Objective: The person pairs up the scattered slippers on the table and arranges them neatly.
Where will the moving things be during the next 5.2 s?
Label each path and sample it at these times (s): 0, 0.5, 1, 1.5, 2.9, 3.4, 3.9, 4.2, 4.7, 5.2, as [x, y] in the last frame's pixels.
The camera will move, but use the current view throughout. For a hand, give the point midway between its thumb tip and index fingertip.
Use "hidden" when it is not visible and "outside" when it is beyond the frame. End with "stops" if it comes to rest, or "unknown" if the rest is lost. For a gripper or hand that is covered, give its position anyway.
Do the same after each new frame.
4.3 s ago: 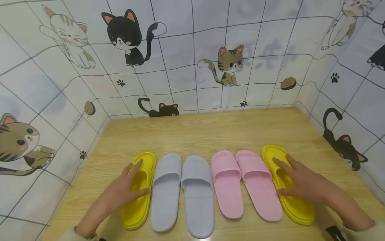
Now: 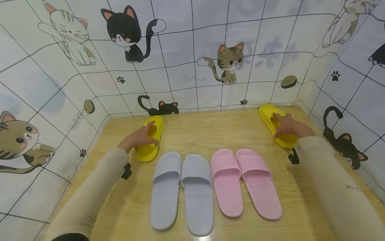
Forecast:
yellow slipper: [150, 138] [159, 133] [169, 132] [185, 131] [230, 127] [244, 127] [257, 127] [260, 126] stops
left hand: [158, 133] [167, 127] [179, 126] [195, 125] [231, 126] [245, 129] [253, 133] [255, 132] [256, 127] [231, 125]
right hand: [278, 125] [278, 125] [277, 125] [277, 125] [278, 124] [277, 125] [277, 124] [280, 123] [281, 117] [258, 132]

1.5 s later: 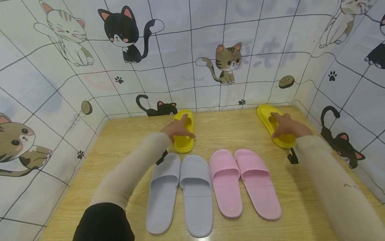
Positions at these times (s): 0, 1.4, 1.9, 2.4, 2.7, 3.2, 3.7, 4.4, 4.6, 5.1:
yellow slipper: [183, 131] [228, 127] [242, 127] [255, 127] [258, 126] stops
left hand: [193, 125] [229, 126] [243, 129] [252, 133] [253, 133] [254, 127] [229, 125] [238, 179] [239, 185] [240, 192]
right hand: [275, 125] [276, 124] [275, 125] [275, 124] [278, 123] [279, 116] [257, 132] [248, 176] [246, 179] [248, 190]

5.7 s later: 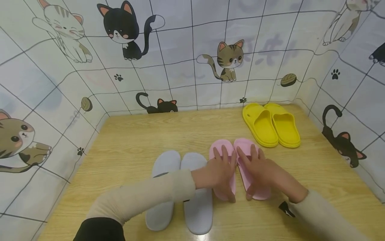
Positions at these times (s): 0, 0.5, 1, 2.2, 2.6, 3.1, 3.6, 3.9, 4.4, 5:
pink slipper: [223, 169] [220, 158] [216, 146] [213, 129] stops
pink slipper: [251, 168] [246, 156] [241, 144] [236, 128] stops
left hand: [239, 176] [234, 163] [230, 149] [225, 132] [225, 131] [224, 126] [199, 126] [186, 148] [182, 179] [180, 194]
right hand: [243, 173] [238, 159] [233, 146] [229, 129] [229, 128] [228, 129] [212, 137] [202, 161] [195, 186] [192, 204]

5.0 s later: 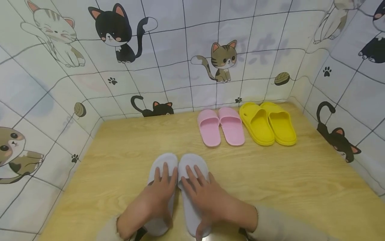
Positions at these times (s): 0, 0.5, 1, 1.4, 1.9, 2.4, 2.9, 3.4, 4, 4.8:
gray slipper: [161, 193] [161, 193] [161, 193] [161, 193] [161, 192] [160, 182] [160, 174] [160, 163] [163, 148] [164, 136]
gray slipper: [195, 194] [194, 195] [194, 194] [194, 193] [193, 192] [191, 181] [189, 171] [188, 161] [187, 147] hidden
left hand: [178, 197] [176, 200] [174, 200] [169, 205] [170, 202] [170, 190] [170, 182] [171, 169] [173, 152] [174, 139]
right hand: [190, 207] [188, 209] [188, 208] [189, 207] [188, 203] [185, 192] unknown

